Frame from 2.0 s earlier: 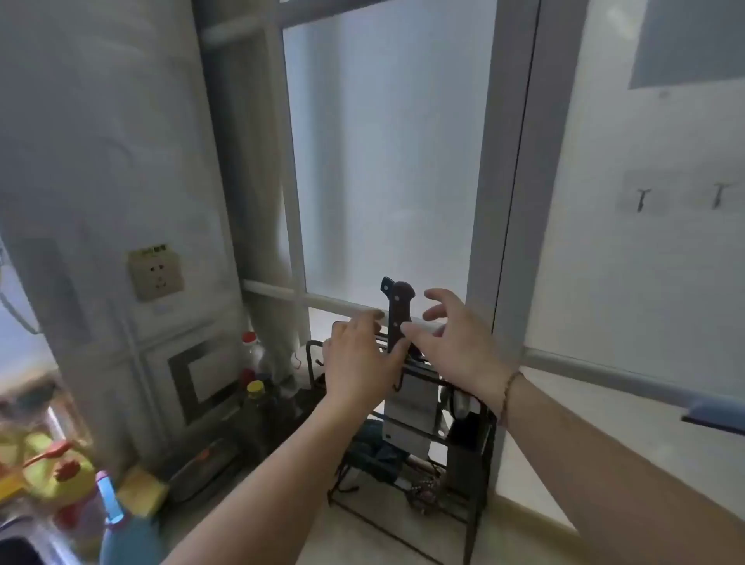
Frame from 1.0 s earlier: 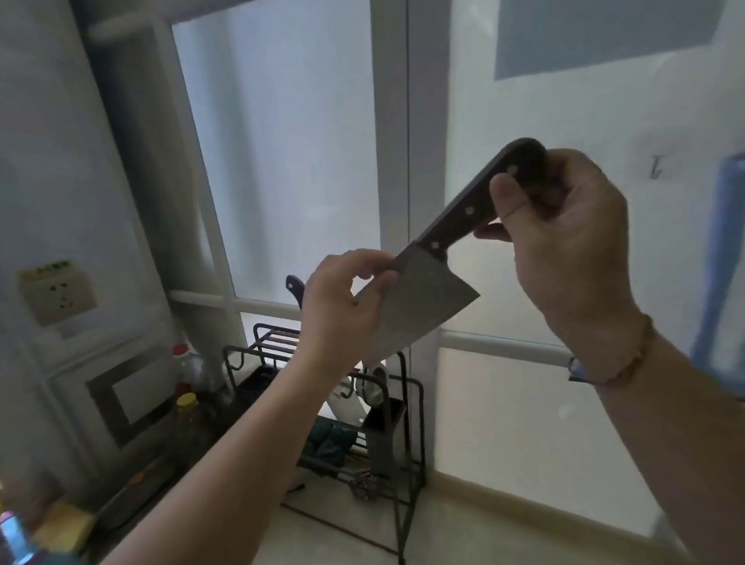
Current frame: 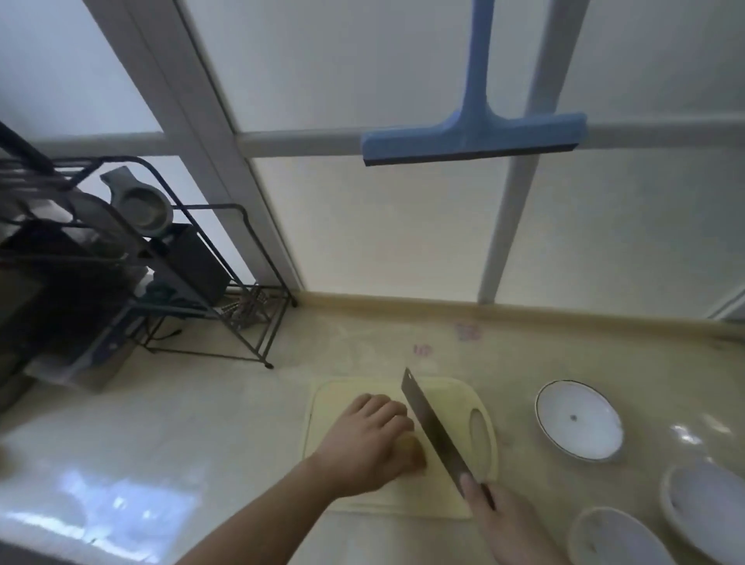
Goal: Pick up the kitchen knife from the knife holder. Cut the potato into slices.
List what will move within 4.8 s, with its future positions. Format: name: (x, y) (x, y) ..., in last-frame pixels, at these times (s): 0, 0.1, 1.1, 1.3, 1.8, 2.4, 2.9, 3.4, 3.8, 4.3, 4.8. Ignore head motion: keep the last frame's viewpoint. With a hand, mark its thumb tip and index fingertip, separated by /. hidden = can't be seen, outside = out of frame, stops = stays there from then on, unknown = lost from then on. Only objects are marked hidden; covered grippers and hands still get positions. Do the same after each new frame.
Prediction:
cleaver with dark wooden handle: (440, 436) (432, 442) (418, 464) (409, 470) (402, 467) (392, 446) (406, 447) (395, 462) (390, 450) (402, 439) (392, 450)
potato: (403, 453) (399, 454) (384, 455) (374, 455) (370, 454) stops
left hand: (414, 457)/(411, 434) (412, 468)/(412, 437) (394, 465)/(403, 440) (384, 467)/(392, 440) (379, 464)/(386, 435) (381, 463)/(384, 433) (383, 462)/(380, 432) (379, 459)/(378, 436) (380, 457)/(378, 431) (383, 463)/(374, 436) (381, 459)/(372, 430)
right hand: (459, 471)/(459, 497) (457, 469)/(456, 509) (437, 483)/(449, 535) (432, 492)/(453, 543) (423, 484)/(433, 542) (409, 462)/(421, 516) (428, 468)/(443, 518) (422, 484)/(442, 540) (411, 471)/(431, 525) (420, 449)/(431, 499) (415, 467)/(439, 528)

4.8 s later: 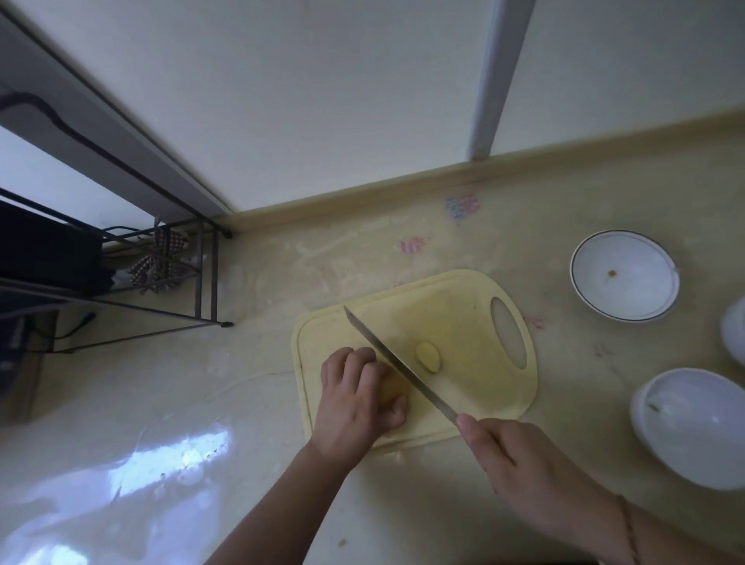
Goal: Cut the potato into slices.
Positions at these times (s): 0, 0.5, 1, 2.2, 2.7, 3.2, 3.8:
cleaver with dark wooden handle: (411, 376) (408, 386) (377, 357) (390, 379) (391, 373) (373, 357) (379, 353)
right hand: (463, 421)/(499, 462) (462, 432)/(502, 478) (412, 390)/(434, 437) (445, 425)/(485, 467) (443, 419)/(483, 461) (412, 393)/(434, 440) (419, 382)/(440, 434)

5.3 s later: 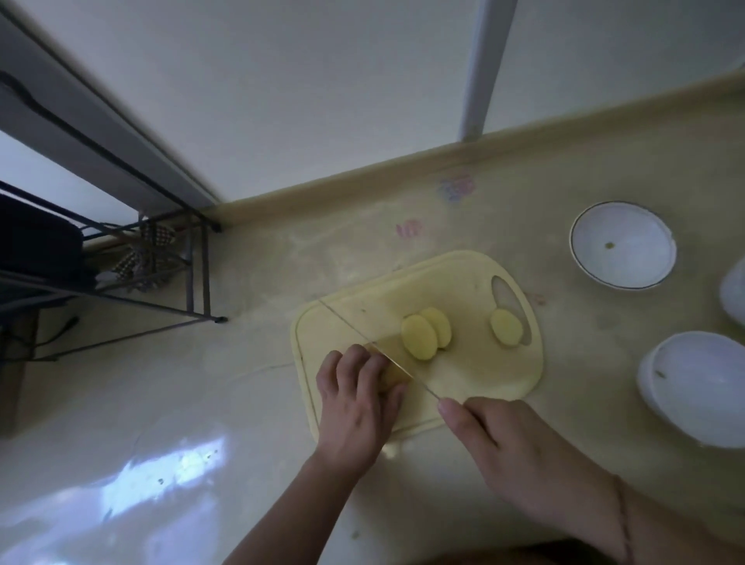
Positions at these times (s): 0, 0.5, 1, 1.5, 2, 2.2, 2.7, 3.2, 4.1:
cleaver with dark wooden handle: (392, 361) (389, 352) (371, 337) (396, 332) (385, 358) (385, 356) (369, 339) (405, 323) (382, 355)
right hand: (446, 402)/(481, 452) (442, 389)/(482, 434) (411, 365)/(425, 415) (442, 360)/(474, 410) (444, 398)/(483, 445) (444, 400)/(482, 444) (414, 373)/(435, 422) (442, 338)/(470, 395) (438, 403)/(475, 448)

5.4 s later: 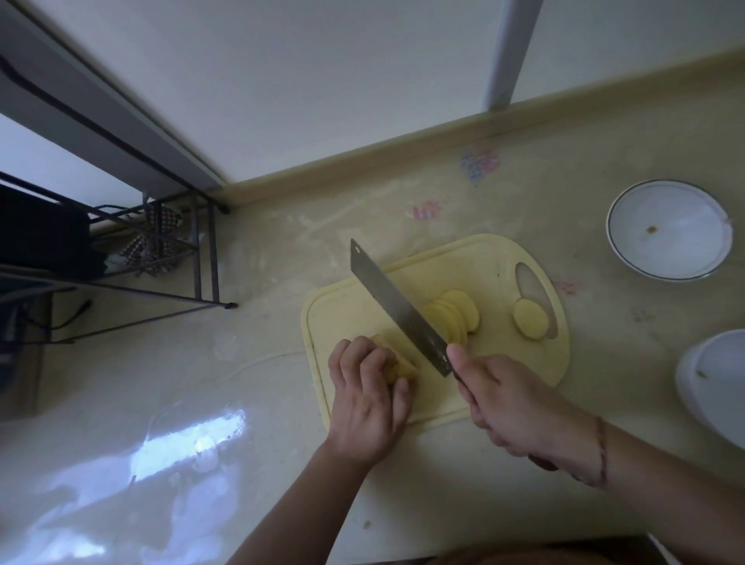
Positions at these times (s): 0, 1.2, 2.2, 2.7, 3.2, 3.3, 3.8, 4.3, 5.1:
cleaver with dark wooden handle: (407, 318) (374, 336) (374, 350) (381, 354) (376, 348) (375, 344) (372, 334) (384, 344) (369, 346)
left hand: (402, 367)/(388, 350) (406, 369)/(393, 345) (394, 380)/(387, 355) (390, 376)/(389, 356) (389, 372)/(388, 356) (386, 369)/(384, 353) (387, 369)/(381, 346) (387, 378)/(378, 351) (388, 376)/(384, 363)
right hand: (446, 342)/(472, 402) (423, 378)/(439, 431) (434, 404)/(476, 455) (443, 412)/(472, 459) (439, 401)/(467, 454) (431, 397)/(463, 449) (413, 375)/(434, 422) (438, 399)/(472, 453) (417, 401)/(449, 445)

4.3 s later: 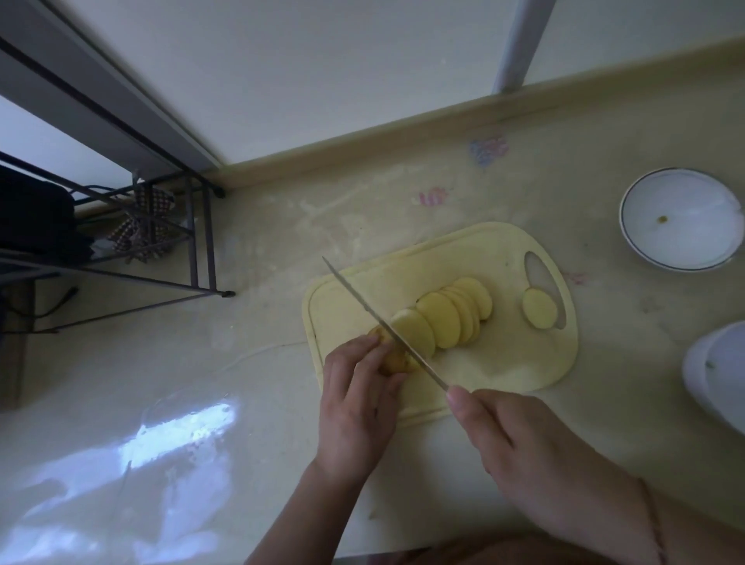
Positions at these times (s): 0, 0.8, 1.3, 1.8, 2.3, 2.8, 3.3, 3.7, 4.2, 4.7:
cleaver with dark wooden handle: (396, 334) (380, 336) (377, 326) (419, 294) (387, 346) (386, 352) (377, 339) (376, 336) (386, 343) (396, 355)
right hand: (457, 391)/(487, 445) (434, 394)/(463, 438) (418, 373)/(436, 415) (466, 322)/(475, 383) (448, 411)/(483, 456) (449, 420)/(471, 460) (430, 397)/(457, 440) (432, 396)/(452, 436) (438, 395)/(461, 440) (447, 407)/(464, 449)

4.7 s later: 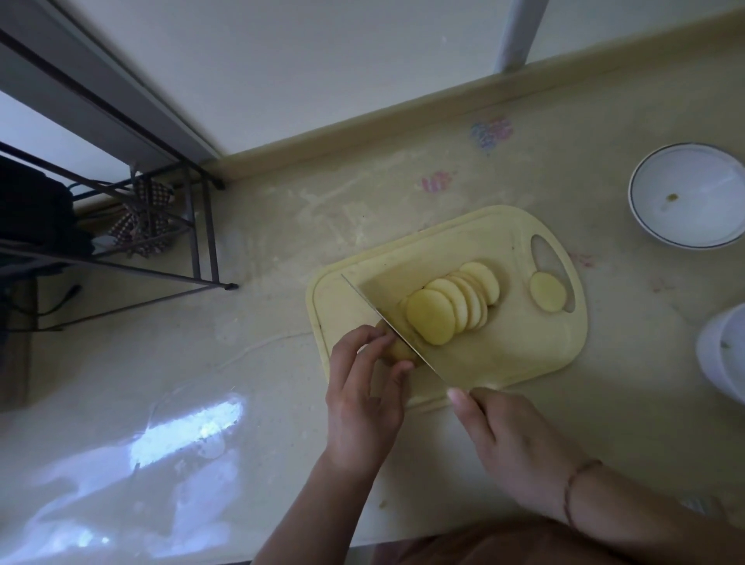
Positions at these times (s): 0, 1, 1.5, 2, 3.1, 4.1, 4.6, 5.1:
cleaver with dark wooden handle: (404, 341) (411, 349) (407, 354) (375, 326) (431, 322) (402, 354) (403, 346) (403, 347)
right hand: (458, 392)/(475, 435) (485, 415)/(510, 463) (489, 427)/(506, 464) (429, 369)/(449, 413) (477, 337)/(493, 397) (474, 415)/(509, 467) (483, 411)/(490, 448) (483, 405)/(476, 439)

